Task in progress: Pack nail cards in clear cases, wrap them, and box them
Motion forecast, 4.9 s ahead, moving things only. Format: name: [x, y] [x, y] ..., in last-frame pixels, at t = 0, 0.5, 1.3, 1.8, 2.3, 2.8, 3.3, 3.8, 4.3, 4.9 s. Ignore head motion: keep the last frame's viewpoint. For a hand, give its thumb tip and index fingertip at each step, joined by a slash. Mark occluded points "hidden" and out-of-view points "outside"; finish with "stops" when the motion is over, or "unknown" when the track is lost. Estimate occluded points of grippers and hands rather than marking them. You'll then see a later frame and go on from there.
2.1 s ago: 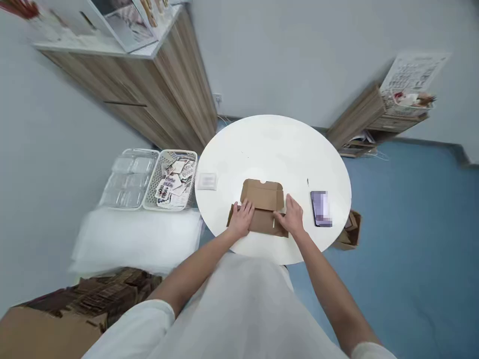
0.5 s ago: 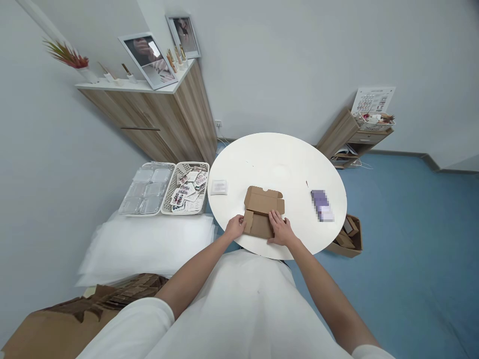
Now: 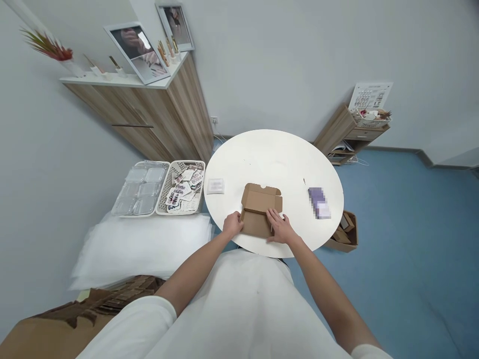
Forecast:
brown cardboard mailer box: [260, 211] [262, 210] [264, 211] [265, 214] [266, 216] [268, 215] [270, 213] [272, 213] [278, 199] [278, 198]
left hand: [240, 223]/[241, 220] [249, 225]/[246, 207] [252, 236]/[251, 207] [255, 241]/[253, 212] [256, 243]/[254, 213] [257, 243]/[255, 213] [262, 242]/[257, 212] [261, 235]/[254, 224] [269, 223]/[262, 210] [271, 225]/[260, 210]
right hand: [267, 242]/[266, 211] [269, 239]/[268, 210] [290, 229]/[298, 220] [286, 227]/[286, 222] [281, 230]/[282, 232] [283, 231]/[284, 234] [284, 231]/[286, 228] [288, 232]/[287, 226] [294, 219]/[292, 212] [295, 219]/[293, 212]

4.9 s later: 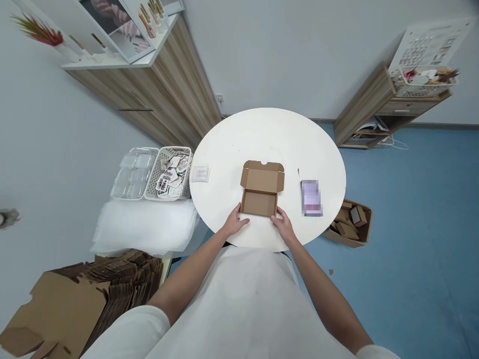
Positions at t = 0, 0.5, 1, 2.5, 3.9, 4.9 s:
wrapped clear nail case: [200, 174] [200, 174] [200, 174] [236, 192] [258, 203] [256, 207]
left hand: [249, 220]/[241, 202] [235, 219]/[229, 206] [198, 190]/[193, 183] [229, 201]/[231, 196] [255, 218]/[255, 208] [244, 202]/[238, 189]
right hand: [273, 216]/[276, 206] [273, 216]/[279, 207] [213, 196]/[218, 192] [243, 200]/[247, 194] [262, 213]/[262, 206] [276, 202]/[277, 195]

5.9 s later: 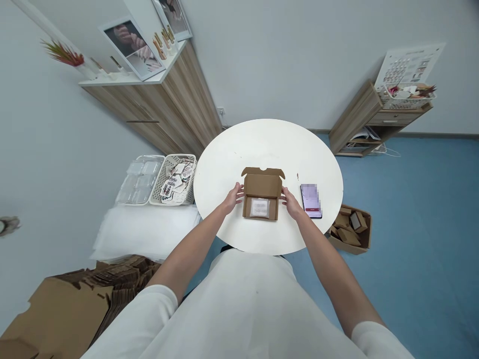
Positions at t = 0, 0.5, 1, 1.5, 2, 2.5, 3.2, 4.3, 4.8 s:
brown cardboard mailer box: [262, 195] [260, 200] [260, 206] [260, 208] [257, 211] stops
left hand: [237, 183]/[246, 186] [228, 187]/[242, 188] [230, 192]/[241, 193] [245, 208]/[243, 206] [243, 215]/[240, 212] [247, 225]/[246, 215] [245, 228]/[240, 213] [242, 214]/[243, 206] [243, 213]/[241, 201]
right hand: [286, 189]/[277, 186] [286, 194]/[276, 190] [289, 196]/[276, 196] [278, 209]/[277, 209] [275, 218]/[276, 220] [270, 228]/[270, 216] [271, 229]/[272, 218] [280, 212]/[276, 205] [280, 208]/[275, 204]

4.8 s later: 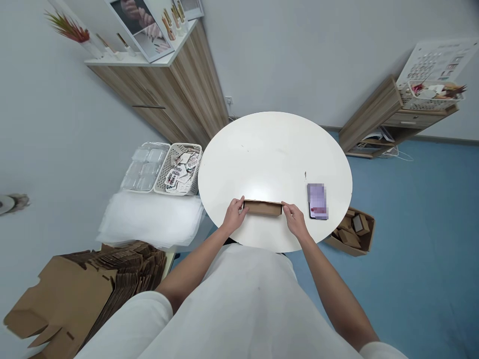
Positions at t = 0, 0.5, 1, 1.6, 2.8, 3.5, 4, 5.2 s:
brown cardboard mailer box: [263, 208] [263, 207] [262, 209] [262, 210] [262, 213] [259, 215] [256, 219] [342, 245]
left hand: [247, 208]/[246, 196] [247, 208]/[247, 196] [241, 201]/[246, 200] [243, 207]/[245, 201] [245, 213]/[246, 207] [247, 222]/[242, 216] [246, 224]/[239, 216] [333, 234]/[323, 224]
right hand: [286, 207]/[281, 202] [284, 205]/[280, 201] [285, 206]/[279, 204] [281, 211]/[279, 207] [280, 217]/[279, 210] [273, 226]/[276, 219] [265, 229]/[272, 224] [360, 254]/[358, 251]

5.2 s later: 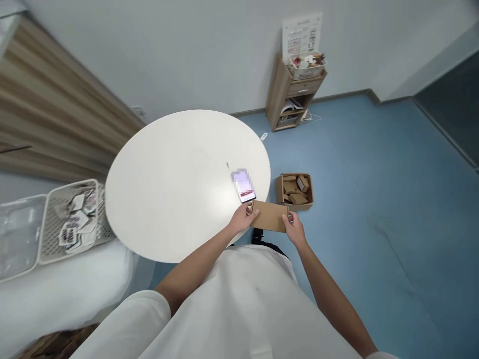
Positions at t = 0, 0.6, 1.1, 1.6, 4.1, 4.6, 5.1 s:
white card with dark nails: hidden hidden hidden hidden [68, 237] [62, 244] [142, 236]
left hand: [257, 211]/[252, 205] [290, 209]/[285, 195] [207, 231]/[208, 222] [154, 265]/[156, 256] [52, 243]/[56, 238] [55, 245]/[63, 238] [140, 243]/[139, 243]
right hand: [284, 216]/[286, 213] [311, 209]/[324, 203] [247, 223]/[251, 212] [174, 253]/[180, 246] [76, 238]/[79, 231] [62, 242]/[70, 236] [148, 234]/[155, 225]

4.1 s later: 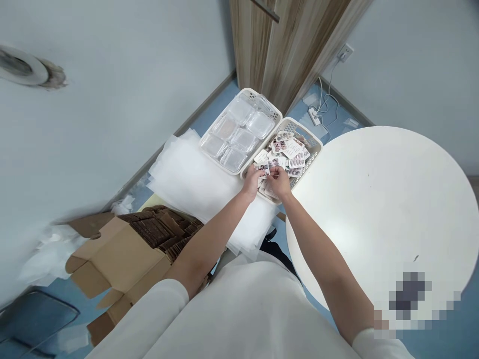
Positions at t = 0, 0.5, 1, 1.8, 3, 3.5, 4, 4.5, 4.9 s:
white card with dark nails: [267, 172] [287, 199] [352, 280] [366, 300] [362, 301] [353, 297] [339, 265] [303, 220] [301, 215]
left hand: [263, 171]/[262, 165] [284, 195]/[283, 186] [346, 283]/[338, 276] [358, 302]/[352, 290] [362, 300]/[353, 291] [348, 291]/[344, 275] [326, 270]/[335, 253] [296, 225]/[303, 212] [293, 221]/[298, 207]
right hand: [267, 176]/[270, 171] [298, 207]/[296, 199] [369, 296]/[363, 278] [384, 313]/[374, 291] [369, 319]/[373, 298] [355, 315]/[363, 301] [339, 281]/[346, 267] [305, 231]/[307, 220] [303, 227]/[305, 216]

